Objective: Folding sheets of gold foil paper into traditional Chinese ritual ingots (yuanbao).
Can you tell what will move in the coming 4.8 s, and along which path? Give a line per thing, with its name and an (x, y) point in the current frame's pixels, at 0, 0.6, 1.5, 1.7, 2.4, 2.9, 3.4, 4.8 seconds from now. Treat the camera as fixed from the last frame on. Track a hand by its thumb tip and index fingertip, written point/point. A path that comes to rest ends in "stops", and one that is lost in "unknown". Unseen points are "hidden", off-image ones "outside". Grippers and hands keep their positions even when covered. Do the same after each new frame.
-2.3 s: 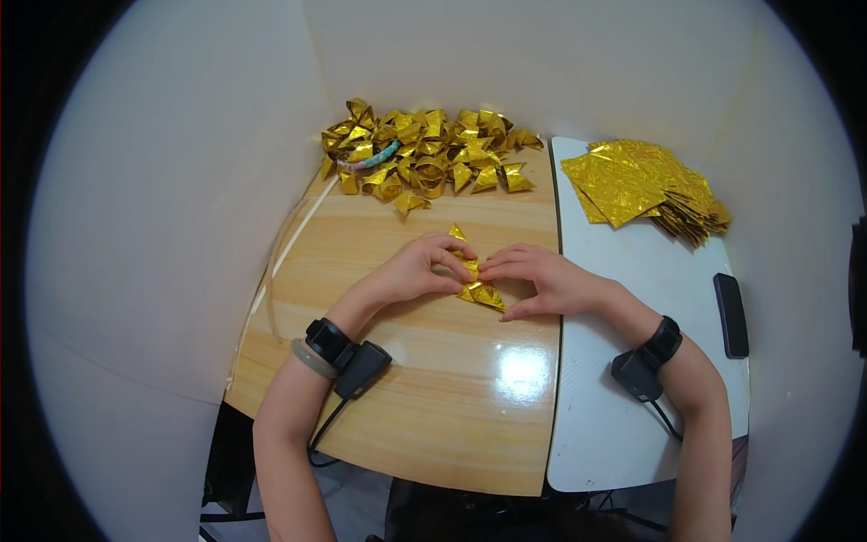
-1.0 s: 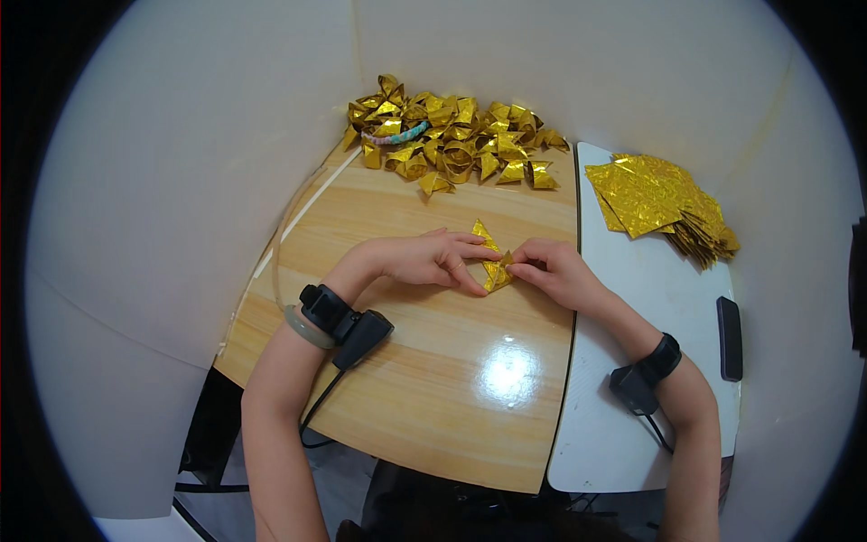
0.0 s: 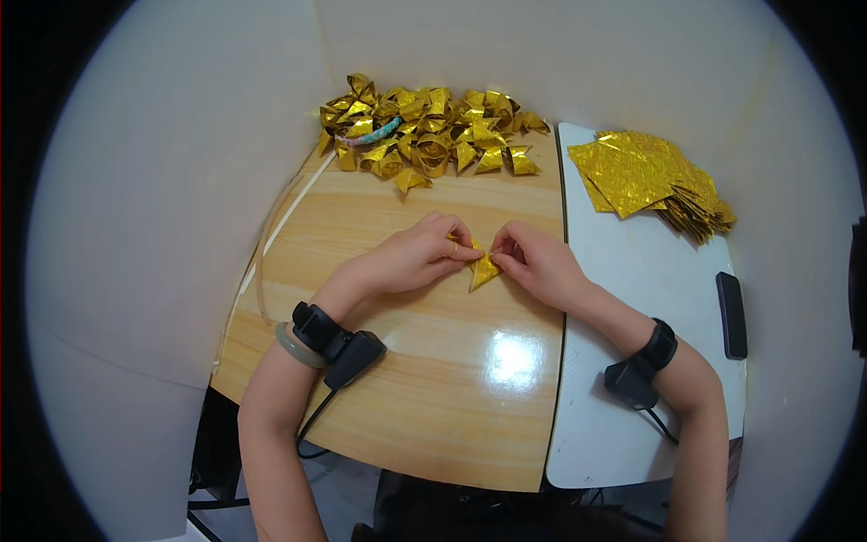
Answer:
folded gold foil paper: (482, 267) (477, 262) (481, 251) (487, 249) (487, 253) (487, 249) (490, 249) (495, 252)
left hand: (459, 269)/(484, 258) (458, 259)/(482, 255) (472, 265)/(476, 236) (478, 274)/(478, 239) (468, 255)/(479, 231) (468, 254)/(478, 233) (469, 259)/(480, 250) (466, 272)/(484, 259)
right hand: (500, 259)/(502, 252) (510, 303)/(486, 277) (502, 266)/(498, 244) (506, 261)/(499, 237) (517, 253)/(507, 240) (518, 254)/(514, 246) (521, 263)/(503, 254) (496, 307)/(513, 226)

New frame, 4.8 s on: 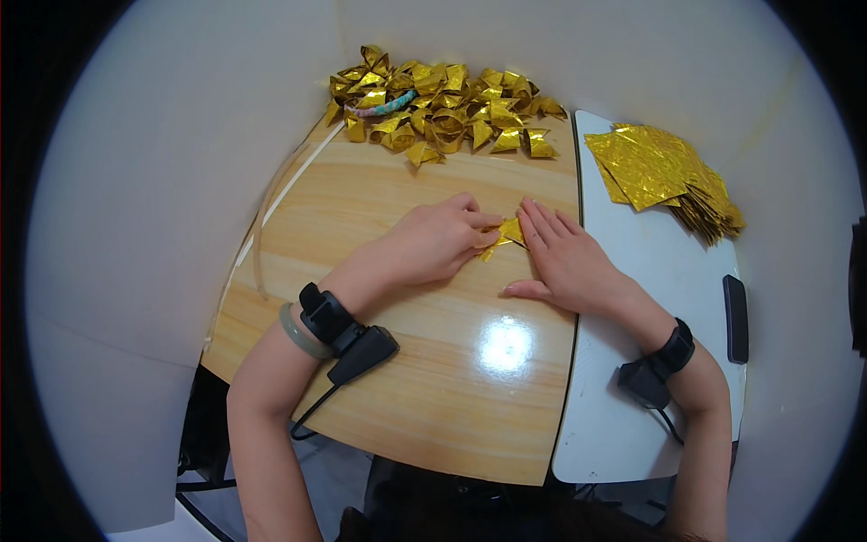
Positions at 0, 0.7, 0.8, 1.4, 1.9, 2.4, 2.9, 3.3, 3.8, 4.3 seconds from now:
folded gold foil paper: (508, 234) (504, 242) (504, 242) (490, 232) (500, 226) (511, 253) (517, 258) (497, 269) stops
left hand: (477, 253)/(496, 241) (480, 253)/(495, 245) (482, 255)/(496, 248) (496, 273)/(491, 257) (472, 189)/(487, 198) (484, 257)/(480, 251) (493, 265)/(507, 254) (489, 259)/(489, 248) (488, 262)/(491, 249) (480, 254)/(486, 249)
right hand: (506, 292)/(528, 209) (515, 242)/(519, 216) (515, 248)/(522, 225) (509, 240)/(506, 233) (510, 237)/(505, 231) (523, 245)/(523, 230) (528, 249)/(528, 212) (523, 277)/(511, 259) (519, 273)/(507, 253) (513, 267)/(503, 244)

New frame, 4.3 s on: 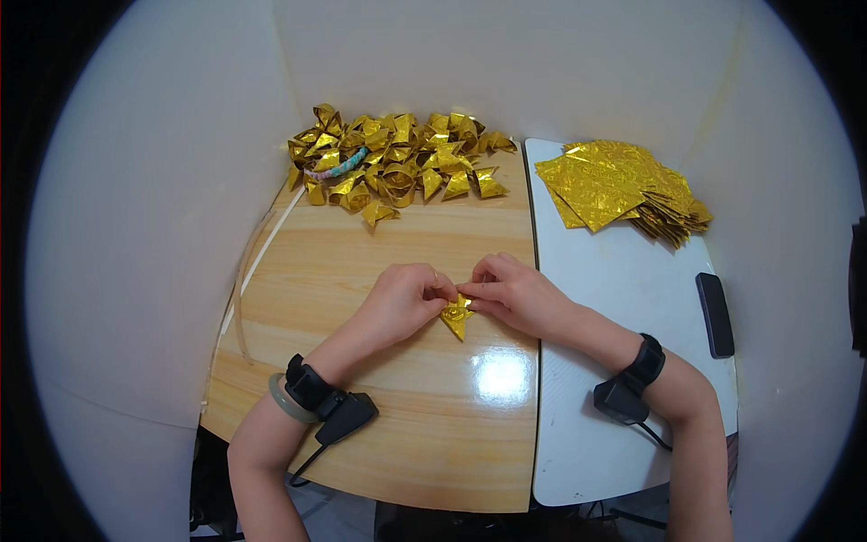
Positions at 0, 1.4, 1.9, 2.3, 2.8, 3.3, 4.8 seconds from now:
folded gold foil paper: (458, 313) (466, 304) (465, 303) stops
left hand: (442, 302)/(448, 295) (443, 312)/(450, 306) (462, 327)/(452, 307) (449, 313)/(446, 295) (450, 305)/(449, 292) (447, 305)/(452, 287) (459, 283)/(465, 289)
right hand: (476, 309)/(463, 289) (495, 294)/(489, 286) (474, 316)/(465, 291) (481, 305)/(473, 288) (477, 311)/(480, 292) (473, 312)/(479, 284) (468, 275)/(475, 297)

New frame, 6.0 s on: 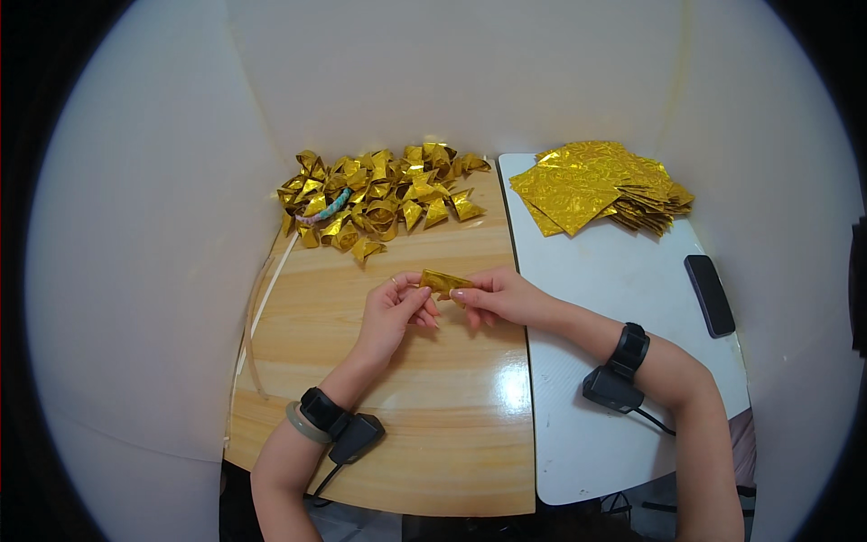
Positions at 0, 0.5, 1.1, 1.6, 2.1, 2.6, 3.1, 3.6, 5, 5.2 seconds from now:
folded gold foil paper: (444, 283) (451, 277) (448, 291) (428, 281) (443, 297) (446, 300) (449, 293) (453, 297) (449, 292) (452, 300)
left hand: (428, 288)/(433, 280) (431, 292)/(432, 292) (449, 304)/(445, 271) (437, 292)/(422, 254) (448, 304)/(435, 267) (448, 303)/(440, 267) (450, 302)/(437, 266) (451, 310)/(442, 268) (438, 287)/(446, 268) (442, 291)/(451, 272)
right hand: (453, 289)/(460, 313) (460, 292)/(455, 304) (468, 302)/(457, 281) (451, 310)/(447, 276) (456, 311)/(448, 289) (459, 310)/(450, 285) (461, 308)/(451, 284) (459, 309)/(451, 280) (462, 280)/(441, 274) (463, 275)/(441, 275)

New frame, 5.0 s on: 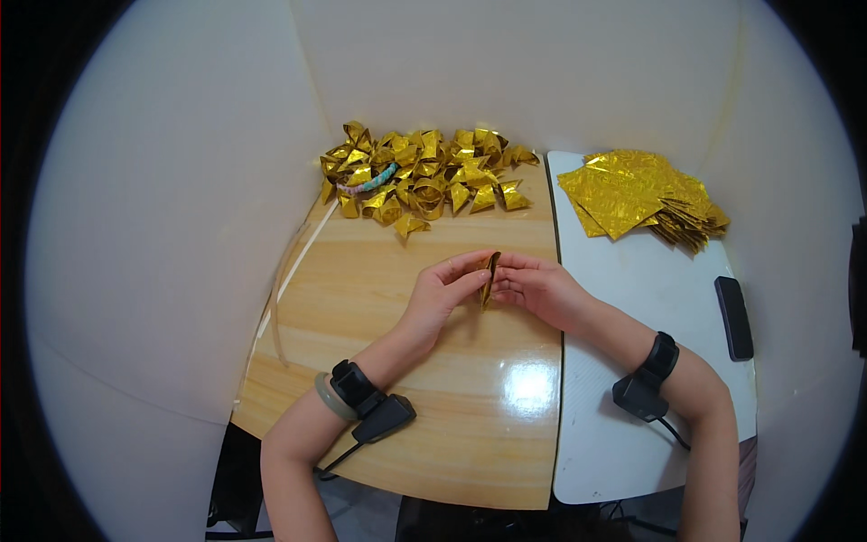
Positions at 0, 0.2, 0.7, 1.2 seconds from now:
left hand: (480, 273)/(488, 255) (483, 277)/(493, 260) (491, 290)/(493, 263) (492, 286)/(489, 267)

